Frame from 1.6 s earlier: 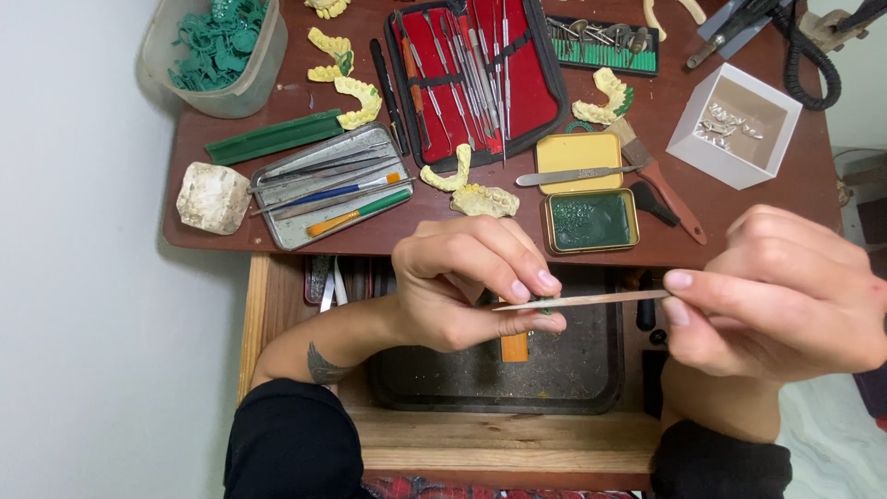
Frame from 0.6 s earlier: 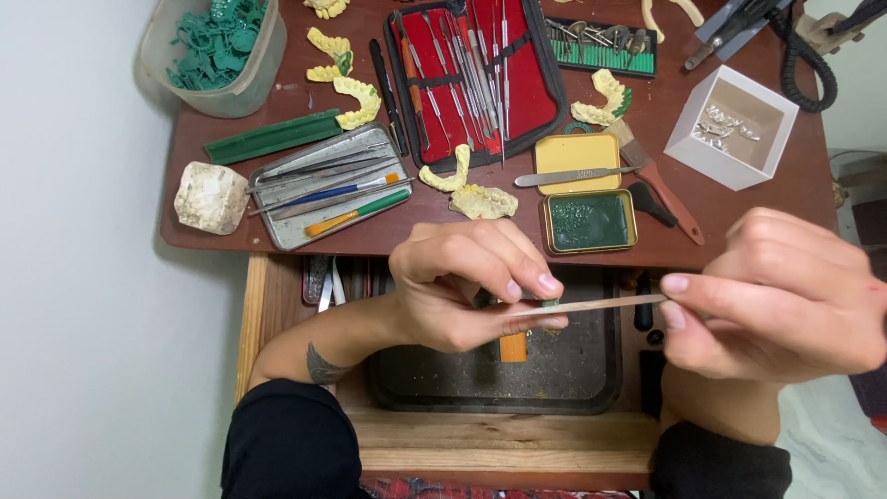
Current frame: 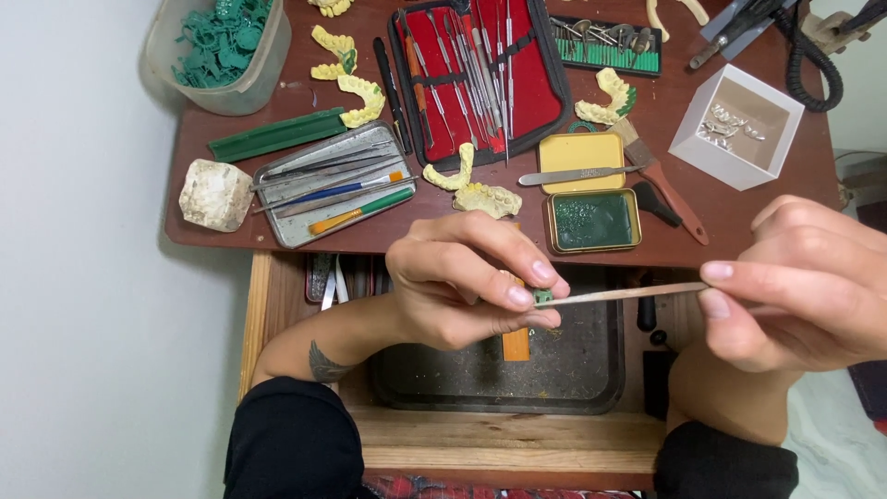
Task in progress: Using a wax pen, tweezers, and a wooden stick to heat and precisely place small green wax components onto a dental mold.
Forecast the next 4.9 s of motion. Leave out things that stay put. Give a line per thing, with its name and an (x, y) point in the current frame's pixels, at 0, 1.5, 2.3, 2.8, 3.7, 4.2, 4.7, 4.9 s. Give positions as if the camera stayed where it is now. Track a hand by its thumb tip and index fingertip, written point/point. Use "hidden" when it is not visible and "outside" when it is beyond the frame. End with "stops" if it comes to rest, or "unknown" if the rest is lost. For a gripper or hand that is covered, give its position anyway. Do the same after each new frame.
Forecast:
thin needle file: (643, 291) (607, 296) (623, 298) (604, 291) (647, 280) (654, 300) (629, 290) (638, 291)
left hand: (553, 326)/(525, 302) (556, 333)/(508, 303) (537, 320)/(503, 295) (542, 332)/(507, 303) (546, 333)/(515, 300) (548, 313)/(524, 296) (546, 319)/(507, 286) (549, 319)/(511, 286)
right hand: (704, 286)/(714, 266) (664, 294)/(675, 276) (672, 286)/(681, 268) (657, 277)/(664, 259) (702, 276)/(717, 255) (701, 295)/(712, 274) (671, 285)/(685, 263) (685, 284)/(698, 262)

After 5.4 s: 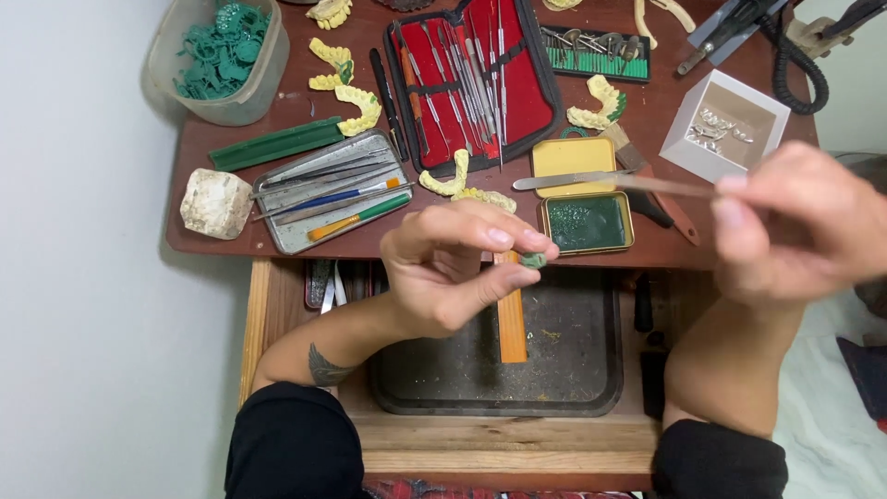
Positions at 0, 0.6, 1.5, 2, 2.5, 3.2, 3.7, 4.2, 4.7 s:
small green wax piece: (534, 259) (547, 280) (543, 297) (544, 298) (543, 297) (541, 293) (535, 302) (537, 308) (540, 312)
thin needle file: (672, 187) (571, 151) (566, 164) stops
steel scalpel: (572, 177) (572, 177) (574, 193) (574, 198) (577, 192) (701, 308) (661, 349) (676, 345) (652, 363)
left hand: (537, 284)/(501, 248) (549, 299)/(520, 264) (533, 310)/(530, 292) (533, 312)/(533, 290) (531, 312)/(526, 290) (539, 315)/(524, 291) (540, 325)/(522, 300) stops
right hand: (714, 195)/(718, 188) (585, 154)/(585, 142) (588, 185)/(576, 177) (573, 200)/(573, 200) (586, 191)/(583, 195) (731, 341)/(753, 299) (612, 368)/(650, 345) (638, 355)/(672, 327) (587, 353)/(626, 350)

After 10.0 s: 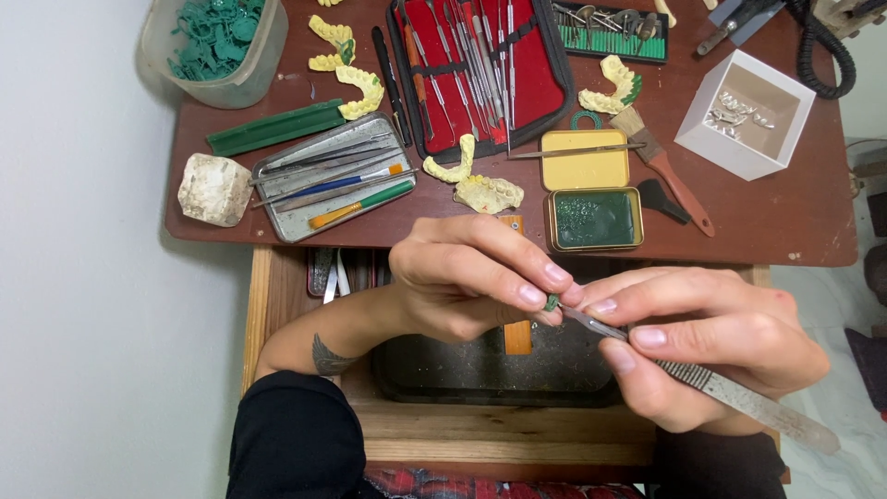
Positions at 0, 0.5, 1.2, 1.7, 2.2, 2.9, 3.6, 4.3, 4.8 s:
steel scalpel: (685, 370) (680, 382) (682, 384) (686, 382) (688, 380) (691, 392) (693, 390) (697, 386) (695, 393)
right hand: (607, 349)/(640, 338) (591, 343)/(639, 346) (589, 345)/(637, 351) (591, 342)/(640, 347) (610, 352)/(651, 347) (613, 367)/(651, 363) (600, 352)/(632, 354) (605, 354)/(636, 351) (603, 356)/(641, 354)

